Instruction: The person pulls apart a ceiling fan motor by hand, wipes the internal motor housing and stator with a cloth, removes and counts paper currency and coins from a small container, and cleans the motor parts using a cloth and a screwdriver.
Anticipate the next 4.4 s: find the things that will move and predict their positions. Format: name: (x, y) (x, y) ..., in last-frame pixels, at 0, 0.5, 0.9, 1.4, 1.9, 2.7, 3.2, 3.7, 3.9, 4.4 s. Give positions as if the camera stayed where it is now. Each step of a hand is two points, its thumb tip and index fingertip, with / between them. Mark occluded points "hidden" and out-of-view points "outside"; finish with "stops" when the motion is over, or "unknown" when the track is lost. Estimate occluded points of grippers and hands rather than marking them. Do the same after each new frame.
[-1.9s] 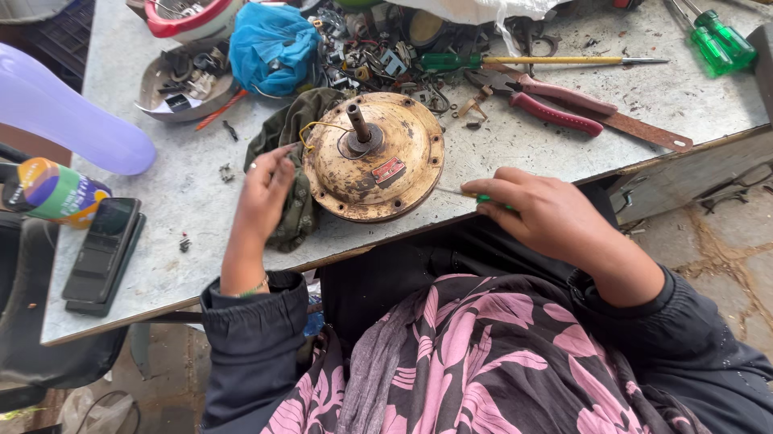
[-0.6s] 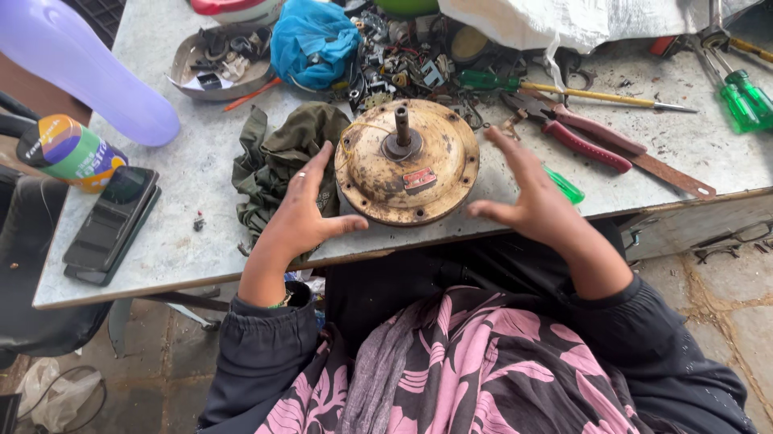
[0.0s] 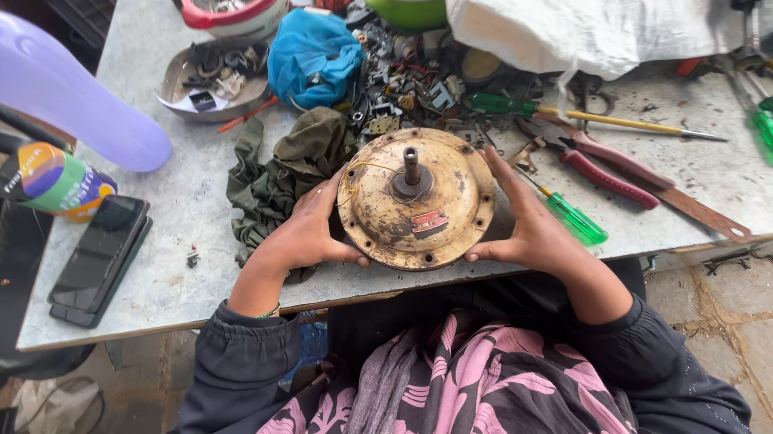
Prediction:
fan motor half with shaft and copper stator: (415, 199) (416, 202) (418, 202) (419, 205) (423, 205) (416, 201) (415, 200) (414, 200) (403, 205) (420, 169)
fan motor cover with rotor ring: hidden hidden hidden hidden hidden hidden hidden hidden (390, 239) (401, 193)
left hand: (364, 266)/(345, 164) (368, 271)/(344, 163) (371, 269)/(345, 161) (372, 273)/(348, 165) (374, 273)/(348, 164) (370, 269)/(343, 159) (372, 268)/(342, 161) (367, 258)/(343, 163) (342, 237)/(334, 162) (351, 125)/(360, 117)
right hand: (470, 263)/(492, 149) (472, 266)/(495, 147) (475, 263)/(495, 148) (479, 269)/(500, 150) (482, 267)/(499, 154) (480, 266)/(496, 149) (474, 262)/(501, 141) (469, 261)/(478, 170) (456, 273)/(469, 190) (457, 230)/(476, 173)

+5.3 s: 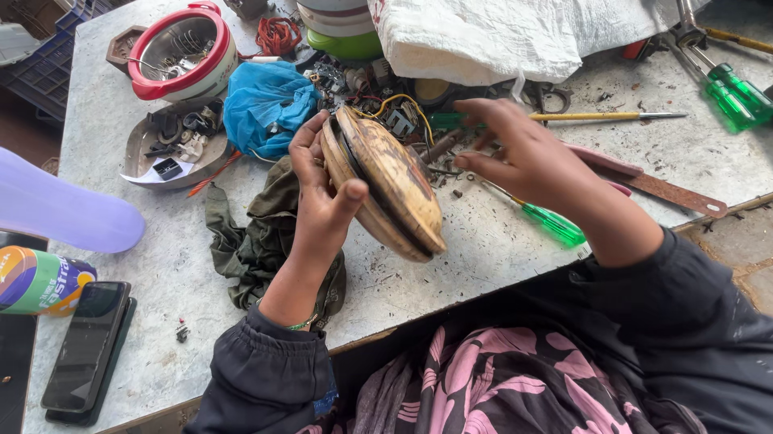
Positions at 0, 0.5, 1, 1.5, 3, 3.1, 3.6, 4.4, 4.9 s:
fan motor half with shaft and copper stator: (391, 178) (379, 196) (383, 247) (395, 208) (398, 205) (394, 207) (407, 187) (393, 201) (432, 173)
fan motor cover with rotor ring: (365, 199) (331, 208) (326, 246) (351, 211) (350, 219) (346, 222) (357, 203) (351, 210) (367, 192)
left hand: (355, 189)/(319, 114) (361, 265)/(291, 139) (355, 290)/(297, 160) (390, 255)/(343, 144) (387, 228)/(341, 134) (382, 229)/(336, 132) (373, 209)/(328, 120) (326, 203)/(346, 133) (369, 221)/(343, 122)
right hand: (455, 162)/(459, 107) (434, 158)/(430, 162) (447, 204)/(433, 211) (457, 206)/(461, 188) (396, 257)/(352, 156) (396, 261)/(353, 161) (401, 262)/(365, 157) (400, 267)/(365, 204) (445, 189)/(439, 150)

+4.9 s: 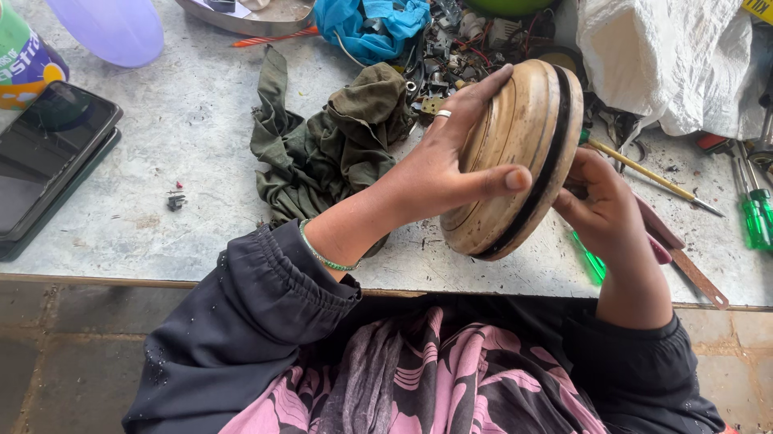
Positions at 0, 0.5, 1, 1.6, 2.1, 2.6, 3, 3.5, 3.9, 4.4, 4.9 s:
fan motor half with shaft and copper stator: (546, 169) (547, 170) (526, 162) (547, 181) (556, 194) (559, 194) (558, 177) (569, 176) (569, 166) stops
fan motor cover with rotor ring: (504, 154) (499, 161) (456, 169) (405, 146) (398, 149) (384, 161) (383, 159) (393, 171) (387, 170) (387, 167) (365, 150)
short green-handled screwdriver: (587, 253) (587, 253) (587, 253) (587, 253) (587, 253) (587, 253) (587, 253) (587, 253) (587, 253) (619, 258) (659, 241)
left hand: (518, 185)/(502, 71) (525, 201)/(490, 76) (501, 217)/(497, 75) (386, 57)/(389, 25) (368, 56)/(386, 39) (364, 64)/(355, 104) (353, 53)/(339, 74) (375, 82)/(358, 118) (360, 83)/(351, 118) (361, 83)/(349, 116) (328, 74)/(330, 84)
right hand: (548, 190)/(553, 151) (554, 199)/(553, 169) (571, 187)/(570, 169) (589, 218)/(590, 194) (648, 228)/(619, 198) (646, 234)/(655, 184) (615, 258)/(670, 208) (590, 261)/(655, 216) (625, 262)/(671, 214) (579, 261)/(596, 233) (660, 261)/(652, 230)

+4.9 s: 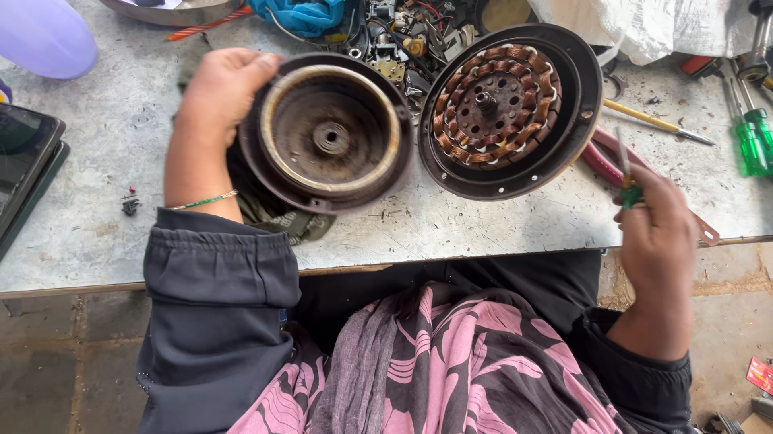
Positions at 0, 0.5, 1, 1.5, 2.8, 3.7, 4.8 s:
fan motor half with shaft and copper stator: (507, 111) (507, 111) (507, 111) (505, 122) (457, 143) stops
fan motor cover with rotor ring: (327, 133) (294, 125) stops
dark olive cloth: (275, 213) (275, 213) (275, 213) (275, 213) (275, 213) (297, 239) (355, 191)
short green-handled screwdriver: (628, 181) (660, 163) (603, 174) (565, 182) stops
rusty flat metal blade: (698, 225) (698, 225) (698, 225) (698, 225) (698, 225) (698, 225) (650, 196)
left hand: (269, 61)/(276, 71) (224, 15)/outside (423, 160)/(408, 100) (394, 172)/(402, 152) (285, 208)/(228, 150) (316, 245)/(326, 228) (358, 144)/(334, 69)
right hand: (642, 202)/(632, 170) (607, 157)/(623, 133) (582, 172)/(591, 146) (573, 117)/(550, 95) (554, 165)/(544, 118) (403, 311)/(390, 240) (637, 251)/(661, 206)

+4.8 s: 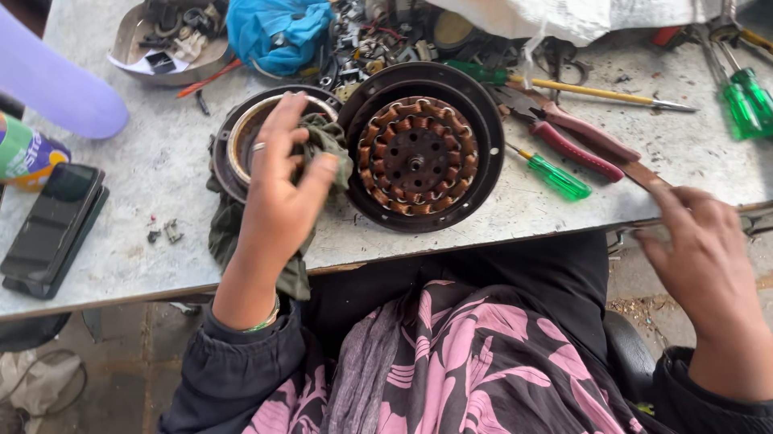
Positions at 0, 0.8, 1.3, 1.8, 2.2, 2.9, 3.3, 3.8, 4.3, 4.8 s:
dark olive cloth: (296, 193) (298, 214) (306, 223) (315, 215) (315, 215) (293, 224) (284, 227) (281, 231) (286, 224) (286, 223)
rusty flat metal blade: (643, 177) (694, 166) (686, 182) (692, 173) (611, 155) (408, 109) (385, 107) (382, 103) (425, 110) (404, 119)
left hand: (330, 159)/(300, 98) (290, 138)/(288, 124) (359, 87)/(342, 96) (344, 100)/(355, 74) (346, 104)/(359, 90) (358, 103)/(356, 96) (355, 106)/(351, 99) stops
right hand: (637, 235)/(655, 186) (742, 223)/(735, 210) (747, 238)/(746, 225) (746, 249)/(750, 236) (746, 251)/(756, 239) (488, 203)/(467, 159) (478, 199)/(448, 154) (477, 202)/(445, 159) (509, 212)/(481, 167) (499, 216)/(467, 175)

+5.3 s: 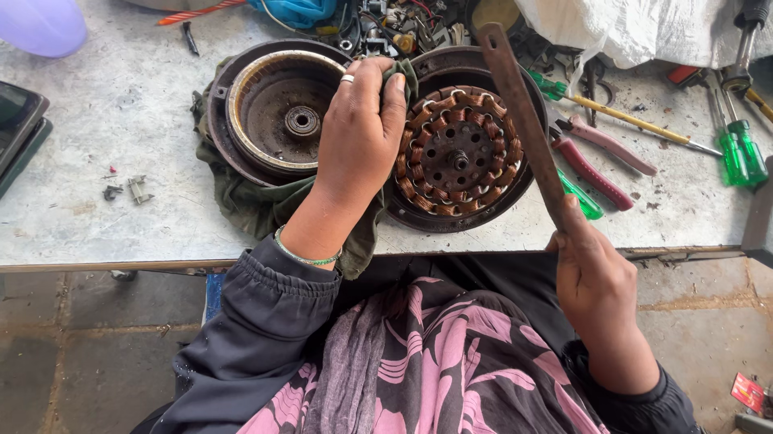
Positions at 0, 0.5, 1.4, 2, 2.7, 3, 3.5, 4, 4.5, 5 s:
fan motor half with shaft and copper stator: (460, 141) (465, 140) (472, 137) (472, 139) (471, 144) (469, 140) (469, 133) (472, 128) (481, 127) (478, 134)
dark olive cloth: (304, 203) (303, 200) (309, 200) (314, 203) (311, 201) (309, 197) (310, 196) (301, 193) (319, 184) (306, 190)
rusty flat metal blade: (528, 127) (465, 108) (599, 162) (532, 168) (538, 164) (532, 168) (539, 192) (547, 213) (563, 195) (513, 146)
left hand: (400, 78)/(389, 67) (404, 83)/(393, 72) (403, 86)/(393, 70) (419, 84)/(399, 69) (426, 90)/(401, 74) (423, 84)/(402, 71) (426, 85)/(401, 59) (438, 91)/(402, 51) (442, 86)/(405, 60) (454, 104)/(406, 51)
right hand: (571, 237)/(571, 197) (536, 218)/(521, 177) (590, 260)/(613, 223) (568, 253)/(576, 217) (575, 255)/(584, 212) (570, 262)/(574, 219) (568, 280)/(572, 241) (571, 291)/(581, 252) (610, 293)/(615, 254) (554, 239)/(560, 203)

